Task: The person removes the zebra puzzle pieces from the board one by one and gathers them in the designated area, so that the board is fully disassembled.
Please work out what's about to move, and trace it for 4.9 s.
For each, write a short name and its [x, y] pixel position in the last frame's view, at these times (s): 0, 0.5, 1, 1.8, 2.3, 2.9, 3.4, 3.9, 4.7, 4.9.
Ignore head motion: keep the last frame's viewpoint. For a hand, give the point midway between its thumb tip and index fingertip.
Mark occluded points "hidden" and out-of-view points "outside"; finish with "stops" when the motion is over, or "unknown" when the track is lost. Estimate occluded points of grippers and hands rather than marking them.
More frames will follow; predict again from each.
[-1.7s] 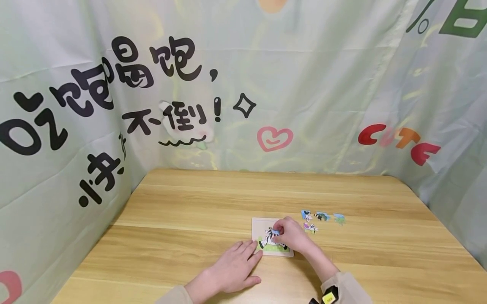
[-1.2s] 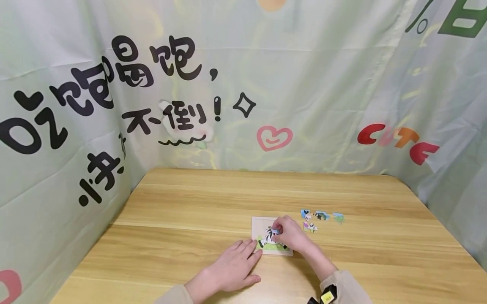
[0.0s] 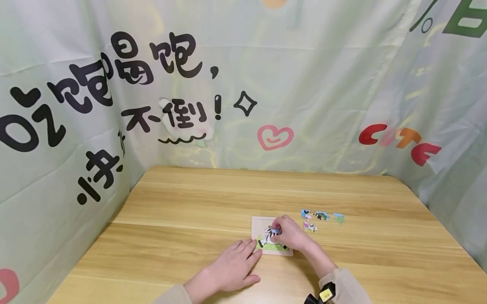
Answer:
striped zebra body puzzle piece: [271, 234] [271, 233] [271, 233] [271, 233] [272, 231] [306, 227] [328, 230] stops
right hand: [276, 237] [276, 237] [276, 237] [276, 234] [278, 230] [313, 227] [334, 229] [333, 228] [326, 225] [311, 223]

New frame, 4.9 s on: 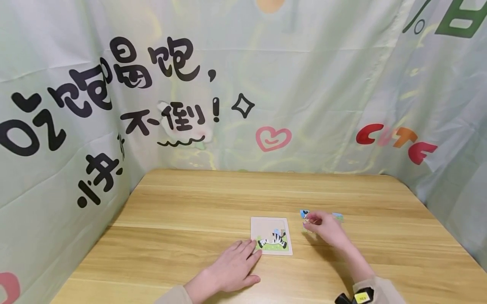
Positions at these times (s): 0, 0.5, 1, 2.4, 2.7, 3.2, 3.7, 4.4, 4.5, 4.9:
blue zebra tail puzzle piece: [279, 236] [279, 236] [279, 236] [280, 237] [281, 233] [296, 226] [330, 223] [340, 230] stops
right hand: [310, 223] [286, 235] [286, 238] [290, 238] [289, 235] [303, 227] [337, 223] [350, 231] stops

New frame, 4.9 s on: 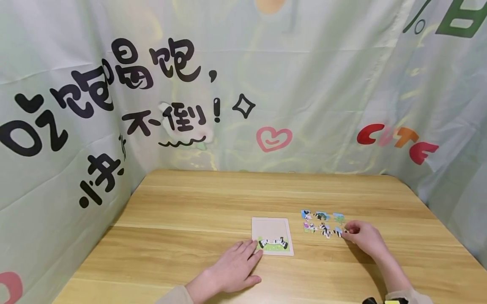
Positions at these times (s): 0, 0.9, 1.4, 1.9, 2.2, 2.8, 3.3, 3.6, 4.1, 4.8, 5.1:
green front hoof corner puzzle piece: [262, 244] [262, 244] [262, 244] [264, 243] [264, 242] [264, 241] [264, 241] [267, 237] [289, 232] [315, 244] [313, 243]
right hand: [350, 233] [300, 225] [271, 241] [270, 247] [271, 246] [271, 246] [271, 241] [274, 237] [296, 232] [321, 242] [319, 242]

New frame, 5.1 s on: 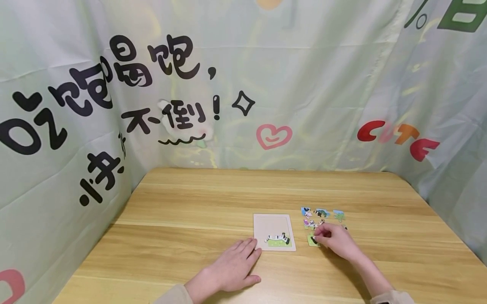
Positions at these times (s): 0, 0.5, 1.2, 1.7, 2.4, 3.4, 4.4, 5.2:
grass and zebra belly puzzle piece: [275, 241] [275, 241] [275, 241] [273, 241] [273, 240] [289, 233] [332, 242] [329, 241]
right hand: [319, 239] [317, 241] [284, 238] [282, 244] [282, 243] [297, 233] [339, 242] [336, 244]

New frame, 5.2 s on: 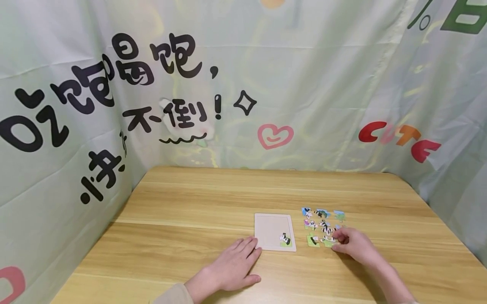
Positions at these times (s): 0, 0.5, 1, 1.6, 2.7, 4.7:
right hand: [337, 245] [333, 237] [304, 232] [292, 243] [300, 240] unknown

